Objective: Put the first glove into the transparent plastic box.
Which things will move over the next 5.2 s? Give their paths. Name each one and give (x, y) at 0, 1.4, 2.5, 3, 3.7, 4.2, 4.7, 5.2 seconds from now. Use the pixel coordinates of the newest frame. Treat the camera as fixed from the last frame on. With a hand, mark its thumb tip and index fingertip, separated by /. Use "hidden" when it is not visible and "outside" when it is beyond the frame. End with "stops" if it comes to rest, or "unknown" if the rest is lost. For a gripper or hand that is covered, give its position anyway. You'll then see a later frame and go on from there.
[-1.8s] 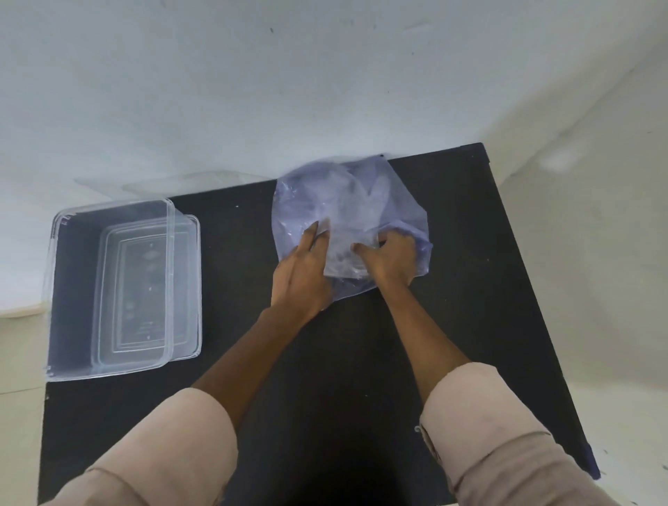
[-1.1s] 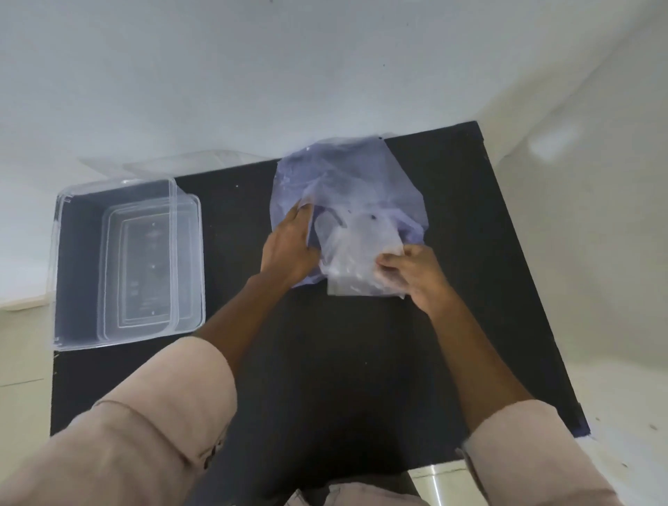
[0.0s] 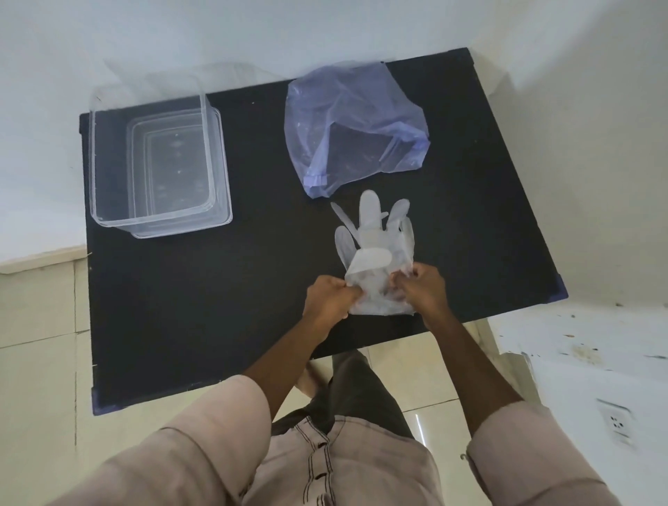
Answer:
clear disposable plastic glove: (376, 263) (349, 200) (224, 93) (230, 93) (167, 112) (115, 52) (175, 158) (178, 174)
clear disposable plastic glove: (376, 261) (370, 276) stops
left hand: (363, 289)/(354, 302) (317, 169)/(323, 169) (156, 172)/(161, 136) (134, 35)/(154, 40) (43, 33)/(67, 39) (53, 79)/(78, 88) (135, 180)/(145, 185) (137, 195)/(145, 195)
right hand: (393, 274)/(397, 276) (376, 148)/(367, 149) outside/(203, 7) outside/(192, 3) (123, 7)/(108, 11) (115, 64)/(114, 74) (172, 180)/(179, 171) (183, 192)/(185, 191)

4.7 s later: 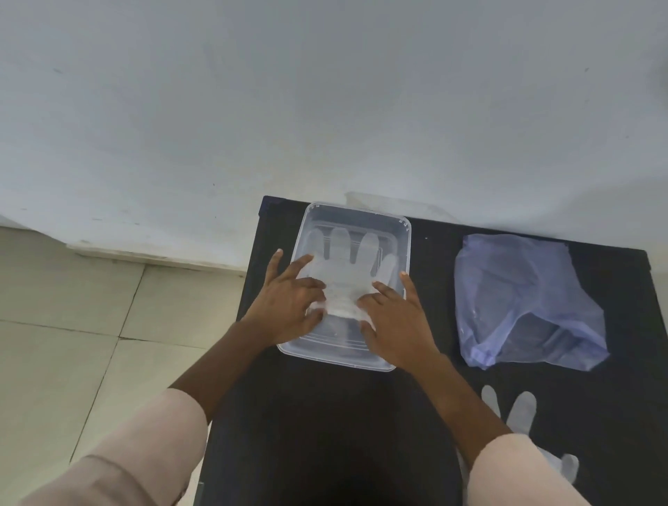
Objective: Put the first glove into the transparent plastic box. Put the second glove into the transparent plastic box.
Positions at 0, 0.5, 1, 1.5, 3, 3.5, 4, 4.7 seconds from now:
clear disposable plastic glove: (348, 280) (344, 296) stops
clear disposable plastic glove: (519, 430) (519, 430) (519, 430) (519, 430) outside outside outside (623, 467)
left hand: (325, 314)/(320, 308) (321, 329)/(314, 315) (473, 353)/(479, 342) (521, 505)/(522, 492) outside outside (660, 487)/(652, 464) (609, 404)/(586, 396)
right hand: (358, 322)/(358, 306) (364, 338)/(357, 329) (503, 350)/(503, 349) outside outside outside outside outside

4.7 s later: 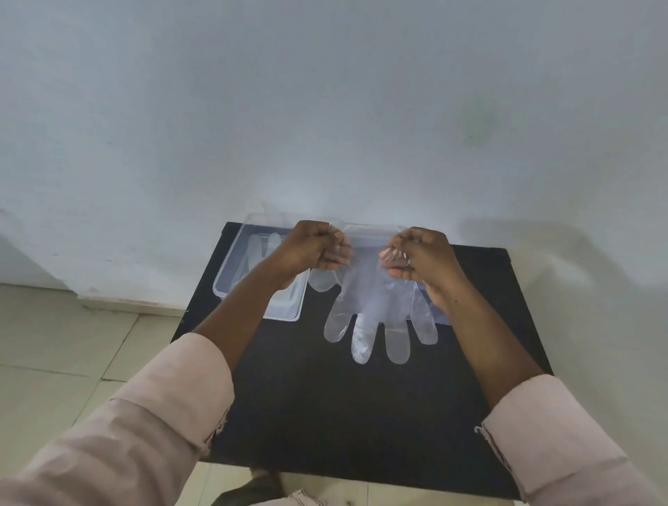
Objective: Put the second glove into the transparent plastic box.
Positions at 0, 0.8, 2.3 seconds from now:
clear disposable plastic glove: (374, 287) (275, 183) (267, 271)
left hand: (341, 236)/(345, 246) (238, 152)/(245, 160) (238, 272)/(244, 264)
right hand: (395, 243)/(391, 244) (287, 162)/(282, 165) (283, 281)/(289, 274)

